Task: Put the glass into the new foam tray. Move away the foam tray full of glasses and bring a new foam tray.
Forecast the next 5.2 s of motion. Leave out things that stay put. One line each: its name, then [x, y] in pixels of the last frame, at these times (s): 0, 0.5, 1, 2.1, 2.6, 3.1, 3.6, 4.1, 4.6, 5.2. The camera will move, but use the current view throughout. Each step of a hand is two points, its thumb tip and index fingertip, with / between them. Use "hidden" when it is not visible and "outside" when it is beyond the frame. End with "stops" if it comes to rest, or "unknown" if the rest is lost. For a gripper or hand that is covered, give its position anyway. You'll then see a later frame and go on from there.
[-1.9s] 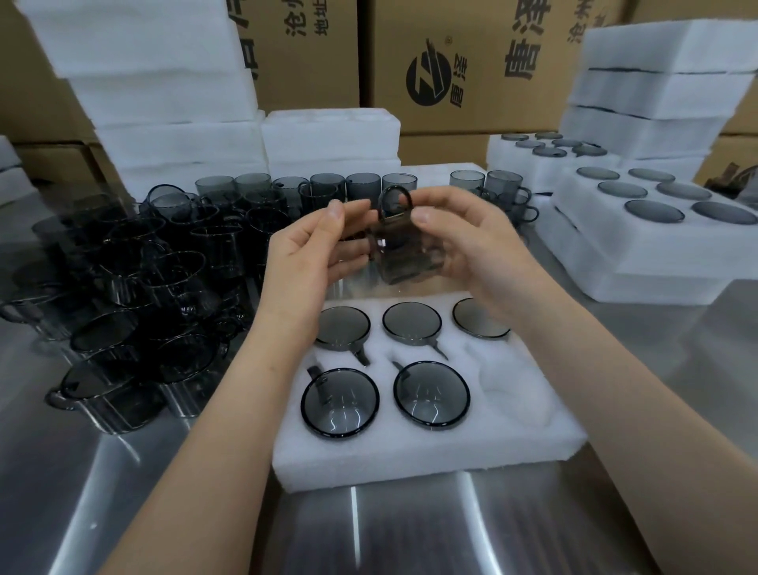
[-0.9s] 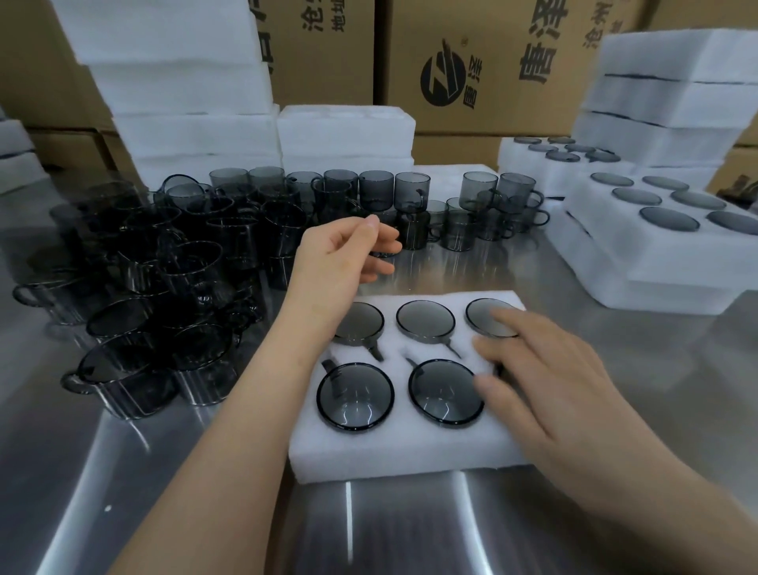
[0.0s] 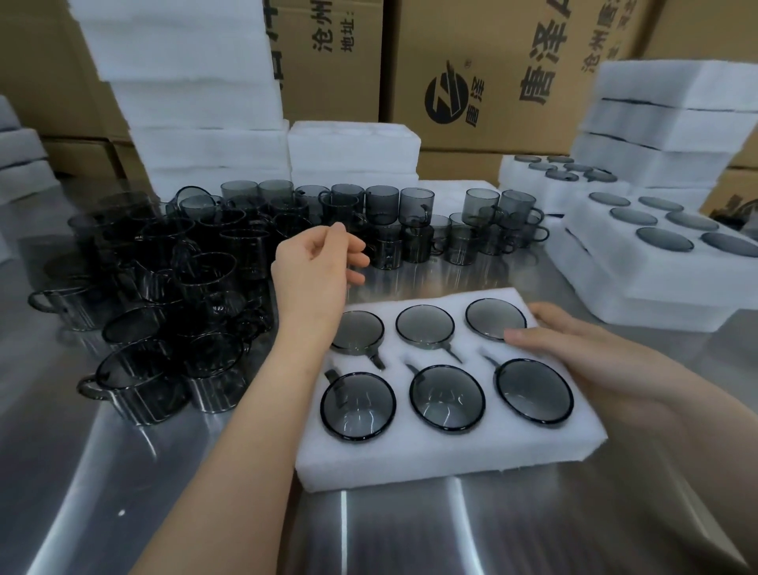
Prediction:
smoky glass cup with handle: [533, 390] [579, 370] hidden hidden hidden hidden [694, 189] stops
white foam tray: [445, 389] [483, 351] hidden [671, 202] stops
white foam tray: [354, 147] [354, 147] [354, 147] [354, 147] [344, 145] [362, 105] [449, 250] [423, 368] [433, 380] [435, 382]
smoky glass cup with handle: [385, 247] [385, 247] [385, 247] [385, 247] [385, 247] [385, 247] [385, 247] [385, 247] [385, 247] [408, 258]
left hand: [333, 225]/[361, 247] [310, 213]/[343, 231] [330, 222]/[362, 241] [420, 298]/[429, 321] [429, 316]/[433, 332] [431, 314]/[434, 328] [323, 212]/[347, 219] [398, 300]/[392, 280] [404, 308]/[394, 293] [409, 315]/[401, 308]
right hand: [506, 344]/[491, 319] [554, 313]/[525, 314] unknown

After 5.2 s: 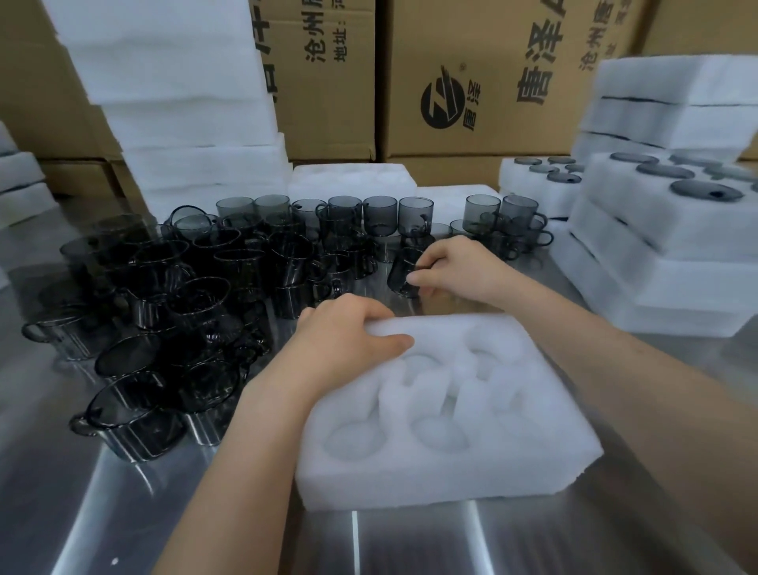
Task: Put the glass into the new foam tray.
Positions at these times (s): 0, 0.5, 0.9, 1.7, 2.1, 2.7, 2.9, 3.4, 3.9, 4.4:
white foam tray: [441, 407] [444, 430] stops
smoky glass cup with handle: [409, 272] [399, 274] [398, 282] [419, 286] [406, 265] [426, 290] [414, 270] [407, 277] [423, 286] [418, 291]
left hand: [411, 333]/[403, 326] [426, 314]/[373, 243] [437, 326]/[400, 256] [441, 324]/[427, 251] [424, 310]/[400, 243] [444, 326]/[438, 246] [454, 305]/[413, 236] [437, 313]/[405, 258] [438, 329]/[428, 247] [435, 332]/[425, 259]
right hand: [407, 278]/[417, 281] [405, 281]/[414, 281] [410, 292]/[417, 232] [430, 250]/[414, 245] [425, 279]/[395, 250] [430, 244]/[430, 270] [454, 231]/[412, 234] [419, 286]/[414, 244] [437, 246]/[425, 258] [409, 283]/[432, 273]

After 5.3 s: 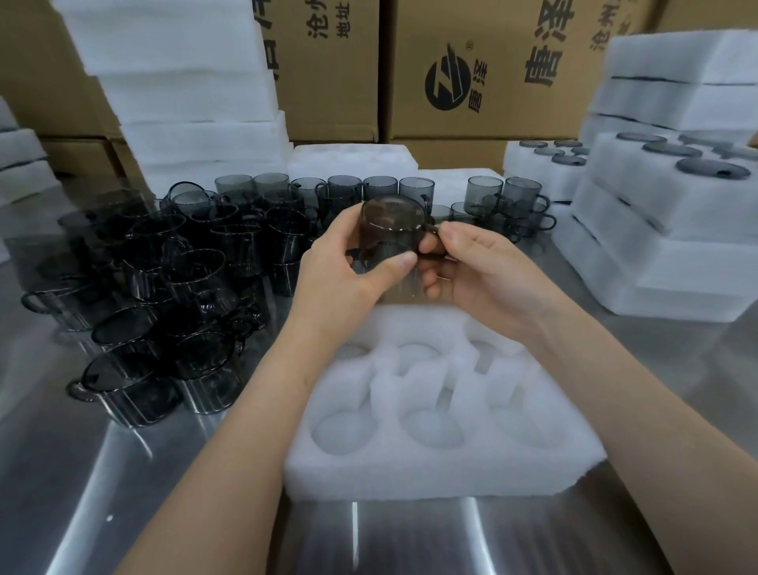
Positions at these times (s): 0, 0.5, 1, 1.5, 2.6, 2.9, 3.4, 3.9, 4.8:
smoky glass cup with handle: [393, 234] [403, 238] [412, 240] [421, 243] [429, 250] [428, 262] [427, 273] [406, 256] [408, 253]
left hand: [410, 257]/[394, 211] [399, 239]/[406, 243] [407, 239]/[417, 228] [440, 288]/[421, 209] [436, 298]/[431, 210] [441, 313]/[426, 215] [450, 316]/[438, 207] [427, 289]/[413, 218] [396, 242]/[410, 216]
right hand: [434, 229]/[421, 252] [448, 211]/[434, 249] [439, 213]/[416, 210] [430, 219]/[428, 216] [450, 205]/[411, 224] [442, 209]/[389, 229] [439, 221]/[415, 224] [414, 257]/[404, 233] [420, 229]/[405, 238]

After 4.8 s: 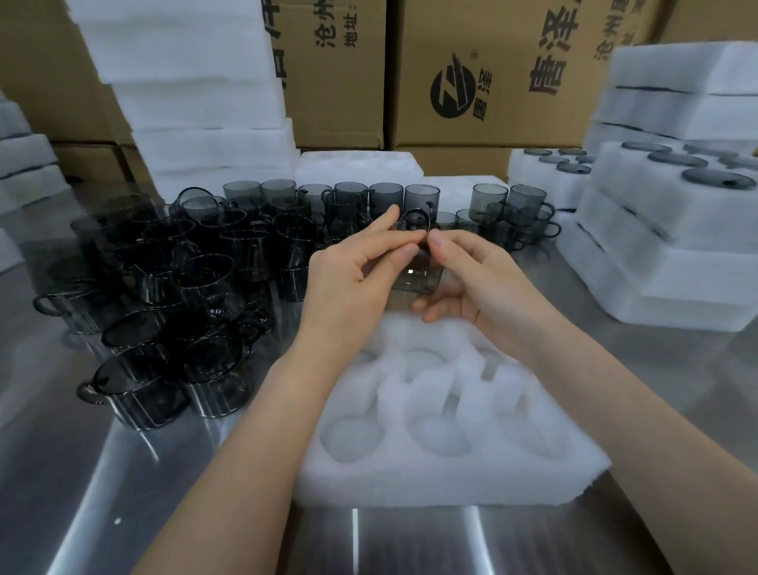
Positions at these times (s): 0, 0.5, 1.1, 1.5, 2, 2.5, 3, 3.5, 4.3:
smoky glass cup with handle: [415, 260] [391, 287] [356, 329] [355, 342] stops
smoky glass cup with handle: [295, 241] [295, 241] [295, 241] [295, 241] [295, 241] [292, 238] [380, 227] [414, 256] [404, 246]
left hand: [404, 249]/[418, 224] [355, 266]/[368, 286] [355, 290]/[357, 293] [350, 283]/[362, 303] [349, 285]/[357, 300] [347, 279]/[362, 301] [398, 272]/[357, 203] [438, 303]/[430, 224] [413, 288]/[398, 215]
right hand: [427, 236]/[412, 245] [405, 303]/[384, 241] [363, 347]/[317, 300] [353, 355]/[319, 308] [338, 262]/[324, 266] [304, 236]/[302, 237] [403, 226]/[405, 226] [403, 268]/[427, 238] [416, 269]/[406, 228]

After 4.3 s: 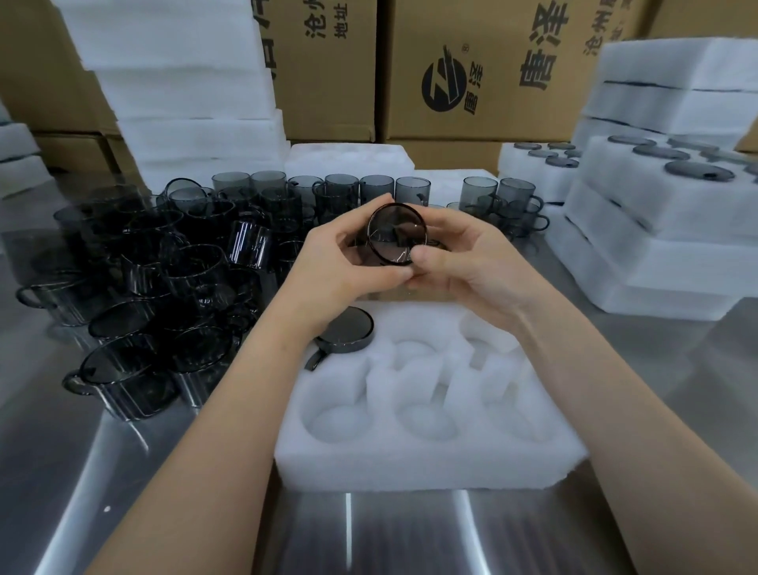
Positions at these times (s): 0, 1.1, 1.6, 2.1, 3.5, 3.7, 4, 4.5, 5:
smoky glass cup with handle: [393, 236] [403, 225] [411, 257] [402, 248] [403, 245] [405, 247] [402, 226] [414, 239] [411, 224]
left hand: [403, 278]/[387, 206] [417, 260]/[392, 198] [419, 293]/[422, 222] [425, 291]/[416, 221] [413, 273]/[412, 211] [408, 267]/[416, 217] [413, 258]/[397, 197] [416, 278]/[409, 217] [421, 264]/[399, 202]
right hand: [405, 259]/[395, 218] [435, 209]/[403, 203] [410, 218]/[435, 234] [406, 250]/[413, 224] [432, 215]/[424, 221] [438, 213]/[447, 232] [454, 209]/[433, 189] [461, 190]/[446, 208] [430, 201]/[392, 206]

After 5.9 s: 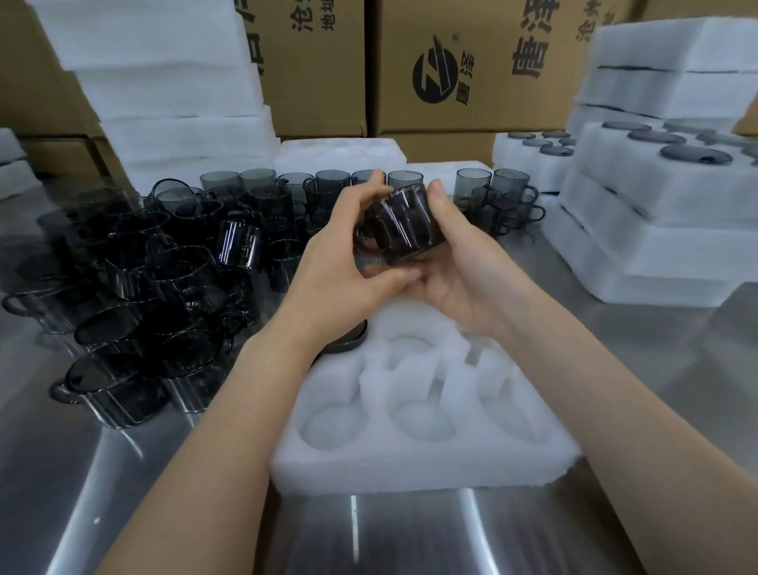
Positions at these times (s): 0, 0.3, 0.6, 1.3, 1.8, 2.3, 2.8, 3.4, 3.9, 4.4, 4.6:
smoky glass cup with handle: [405, 223] [409, 227] [409, 223] [406, 241] [392, 240] [420, 235] [433, 292] [412, 322] [401, 328] [416, 326] [416, 326]
left hand: [416, 270]/[391, 183] [418, 271]/[402, 190] [410, 270]/[390, 210] [420, 279]/[412, 196] [395, 279]/[401, 184] [392, 267]/[404, 194] [354, 237]/[371, 225] [356, 257]/[370, 255] [361, 259]/[374, 262] [345, 278]/[349, 293] [344, 281]/[346, 295]
right hand: [427, 183]/[376, 210] [434, 191]/[397, 216] [429, 185]/[382, 210] [415, 202]/[405, 203] [415, 198]/[414, 202] [401, 231]/[396, 215] [388, 247]/[412, 273] [357, 309]/[399, 301] [370, 339]/[387, 283] [364, 241]/[354, 213] [334, 255]/[323, 233]

